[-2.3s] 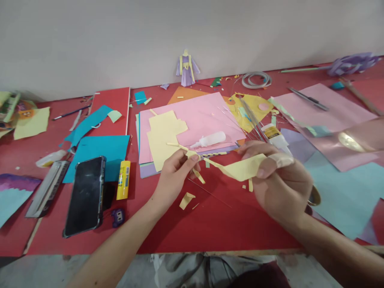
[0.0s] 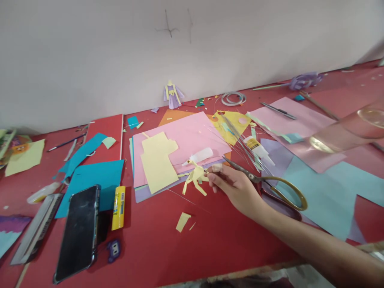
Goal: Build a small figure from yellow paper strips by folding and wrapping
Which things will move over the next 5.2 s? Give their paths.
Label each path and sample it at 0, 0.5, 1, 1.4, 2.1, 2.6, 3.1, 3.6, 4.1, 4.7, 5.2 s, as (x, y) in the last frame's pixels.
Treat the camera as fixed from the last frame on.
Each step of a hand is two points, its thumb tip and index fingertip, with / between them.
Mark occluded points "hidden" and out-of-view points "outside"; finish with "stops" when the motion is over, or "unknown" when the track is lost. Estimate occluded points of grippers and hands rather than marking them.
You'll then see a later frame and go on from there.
yellow paper stick figure: (196, 174) (195, 177) (207, 169) (213, 160) (184, 187) stops
wide yellow paper strip: (185, 170) (185, 170) (185, 170) (185, 170) (170, 185) (170, 199) (179, 187) (190, 206) (196, 204) (200, 199) (201, 200)
large scissors with red and gold handles: (264, 184) (264, 184) (264, 184) (264, 184) (264, 184) (259, 182) (254, 215) (246, 277) (242, 279) (243, 271) (245, 278)
right hand: (210, 175)/(212, 185) (208, 177)/(213, 189) (218, 169)/(220, 181) (226, 163)/(223, 172) (226, 182)/(225, 180) (271, 196)/(263, 180) unknown

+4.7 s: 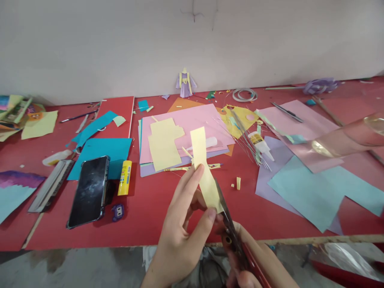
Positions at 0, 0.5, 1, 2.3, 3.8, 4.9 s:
wide yellow paper strip: (205, 170) (206, 172) (211, 177) (201, 182) (194, 166) (202, 162)
large scissors with red and gold handles: (233, 232) (235, 231) (236, 231) (245, 215) (226, 237) (229, 230)
left hand: (212, 208)/(199, 169) (214, 210)/(197, 171) (218, 215)/(203, 175) (206, 208)/(197, 179) (203, 192)/(191, 158) (213, 194)/(201, 157)
right hand: (239, 273)/(216, 236) (242, 268)/(216, 229) (237, 260)/(214, 229) (247, 237)/(225, 214) (226, 233)/(209, 226) (228, 268)/(214, 233)

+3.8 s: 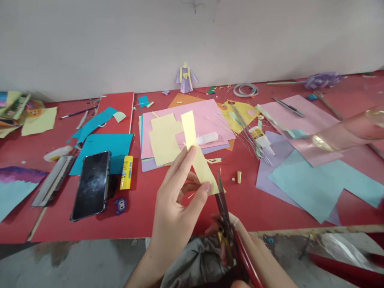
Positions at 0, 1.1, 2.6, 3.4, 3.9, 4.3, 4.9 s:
wide yellow paper strip: (198, 155) (204, 155) (207, 163) (208, 166) (203, 163) (205, 164) (212, 172)
left hand: (205, 184)/(193, 150) (215, 186)/(203, 150) (211, 195)/(207, 156) (215, 198)/(206, 159) (213, 196)/(202, 158) (210, 197)/(202, 160) (217, 206)/(208, 165)
right hand: (228, 224)/(210, 218) (229, 255)/(215, 224) (245, 277)/(221, 227) (233, 258)/(217, 224) (238, 231)/(214, 221) (233, 232)/(216, 219) (244, 270)/(216, 220)

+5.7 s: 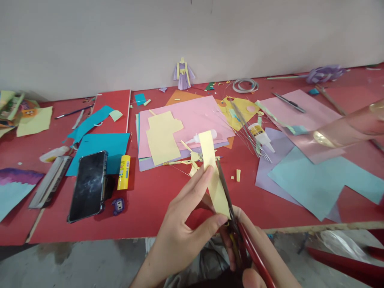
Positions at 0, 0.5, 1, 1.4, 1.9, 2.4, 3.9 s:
wide yellow paper strip: (214, 175) (214, 177) (204, 173) (203, 174) (206, 179) (206, 177) (207, 183)
large scissors with red and gold handles: (235, 221) (235, 223) (240, 211) (230, 219) (229, 223) (231, 222) (243, 209)
left hand: (220, 213)/(207, 167) (224, 217)/(209, 170) (214, 208)/(199, 167) (206, 192)/(199, 166) (207, 197)/(199, 164) (211, 199)/(199, 164) (210, 201)/(197, 166)
right hand: (248, 263)/(214, 219) (242, 263)/(216, 213) (266, 272)/(226, 204) (243, 275)/(217, 206) (228, 261)/(214, 214) (238, 262)/(218, 210) (237, 231)/(228, 203)

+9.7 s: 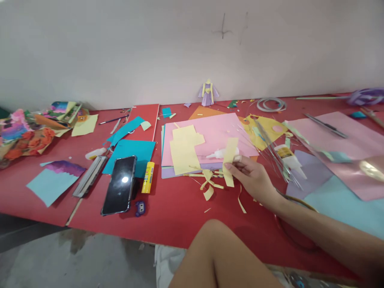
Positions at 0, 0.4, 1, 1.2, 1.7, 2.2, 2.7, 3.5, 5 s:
yellow paper stick figure: (208, 176) (208, 176) (212, 179) (212, 178) (218, 178) (211, 179) (219, 181) (223, 177) (223, 177)
wide yellow paper strip: (229, 162) (229, 163) (230, 168) (232, 171) (247, 183) (238, 183) (231, 177) (235, 171) (235, 172)
right hand: (226, 166)/(228, 168) (228, 165)/(231, 170) (231, 168)/(228, 170) (231, 168)/(231, 174) (245, 176)/(248, 185) (236, 187)/(229, 186) (227, 183)/(225, 185) (235, 174)/(233, 180) (234, 175)/(235, 181)

